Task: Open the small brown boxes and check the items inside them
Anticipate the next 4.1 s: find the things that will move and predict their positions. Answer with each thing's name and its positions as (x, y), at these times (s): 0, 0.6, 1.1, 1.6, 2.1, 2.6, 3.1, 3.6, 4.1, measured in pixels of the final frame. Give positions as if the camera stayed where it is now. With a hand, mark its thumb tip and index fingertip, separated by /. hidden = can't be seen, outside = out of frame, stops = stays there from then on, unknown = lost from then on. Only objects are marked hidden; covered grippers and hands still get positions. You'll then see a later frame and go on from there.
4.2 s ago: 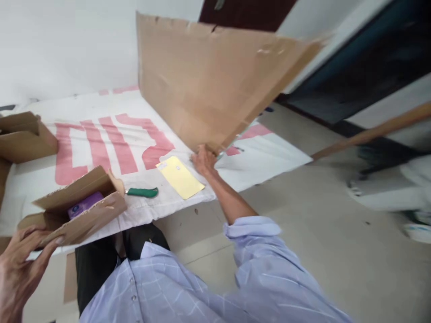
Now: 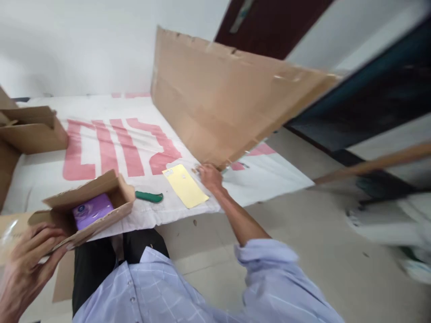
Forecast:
small brown cardboard box: (88, 211) (104, 217) (107, 216) (102, 220) (95, 218) stops
purple soft pack: (93, 212) (93, 212) (90, 221) (78, 216) (47, 187) (51, 157) (62, 166) (41, 149) (47, 148)
left hand: (67, 242)/(70, 242) (80, 266)/(85, 251) (82, 263)/(82, 252) (70, 261)/(67, 251) (32, 207)/(36, 183) (27, 176)/(46, 173) (49, 178)/(57, 180) (0, 154)/(16, 142) (36, 158)/(36, 136)
right hand: (202, 169)/(197, 171) (162, 164)/(156, 166) (101, 214)/(102, 217) (90, 195)/(90, 197) (68, 147)/(68, 168) (70, 149)/(70, 151) (76, 161)/(79, 164) (57, 155)/(58, 134) (74, 173)/(63, 146)

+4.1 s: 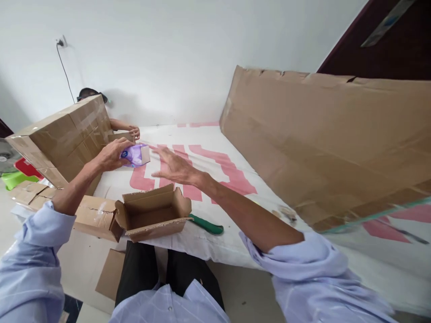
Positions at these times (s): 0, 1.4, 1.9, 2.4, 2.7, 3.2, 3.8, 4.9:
small brown cardboard box: (154, 215) (125, 171) (129, 146) stops
green utility knife: (205, 224) (205, 224) (205, 224) (205, 224) (201, 223) (203, 216) (154, 208) (207, 193)
small brown cardboard box: (98, 218) (98, 218) (98, 218) (98, 218) (129, 217) (148, 218) stops
left hand: (128, 161)/(132, 147) (131, 195)/(132, 191) unknown
right hand: (150, 175)/(147, 156) (140, 156)/(139, 153) (238, 223)/(189, 208) unknown

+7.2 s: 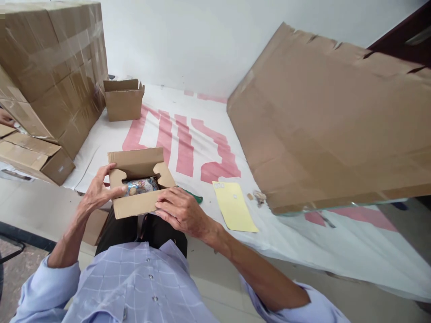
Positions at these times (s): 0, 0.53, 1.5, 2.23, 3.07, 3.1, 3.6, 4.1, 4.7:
small brown cardboard box: (139, 184) (139, 183) (143, 185) (139, 179) (139, 179) (139, 179) (139, 179) (139, 179) (140, 174)
blue snack packet: (140, 187) (131, 188) (145, 157) (139, 113) (135, 138) (135, 138) (152, 85) (126, 123) (118, 118)
left hand: (125, 186)/(118, 166) (115, 183)/(114, 164) (115, 201)/(111, 164) (117, 116)/(114, 117) (125, 139)/(119, 143) (126, 138)/(119, 142) (125, 114)/(113, 57) (122, 129)/(115, 122) (108, 127)/(101, 117)
right hand: (155, 208)/(155, 211) (144, 189)/(143, 185) (155, 162)/(150, 159) (159, 114)/(151, 114) unknown

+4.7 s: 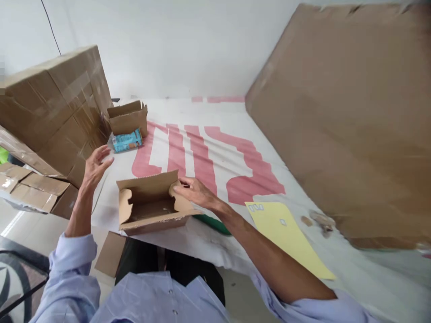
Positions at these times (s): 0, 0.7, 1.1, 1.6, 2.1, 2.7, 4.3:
green utility knife: (214, 224) (214, 224) (214, 224) (214, 224) (214, 224) (214, 224) (202, 223)
small brown cardboard box: (154, 205) (161, 212) (156, 213) (130, 204) (131, 202) (121, 178) (120, 129)
left hand: (113, 160)/(107, 150) (143, 269)/(124, 198) (146, 264)/(125, 200) (102, 214)/(111, 202) (109, 218)/(114, 200) (129, 201)/(125, 203) (56, 202)/(56, 181)

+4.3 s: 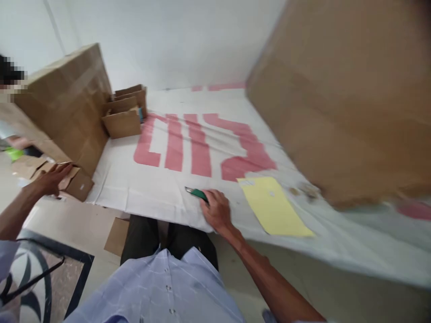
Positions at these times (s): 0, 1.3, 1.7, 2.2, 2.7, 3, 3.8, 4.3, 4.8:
green utility knife: (197, 194) (206, 187) (203, 182) (149, 185) (142, 185) (163, 182) (207, 193) hidden hidden
small brown cardboard box: (69, 180) (156, 186) (156, 189) (155, 193) (154, 194) (155, 192) (158, 185) (158, 187) (155, 188)
left hand: (73, 182)/(71, 165) (141, 191)/(132, 170) (138, 199)/(128, 179) (141, 204)/(130, 188) (142, 203)/(129, 191) (141, 200)/(128, 189) (136, 188)/(135, 172) (136, 183)/(136, 174) (135, 184)/(137, 175)
right hand: (204, 200)/(201, 194) (207, 193)/(203, 186) (212, 186)/(206, 186) (164, 182)/(163, 186) (158, 181)/(163, 187) (172, 180)/(184, 181) (209, 192)/(207, 190) (178, 182)/(174, 185) (159, 187)/(156, 190)

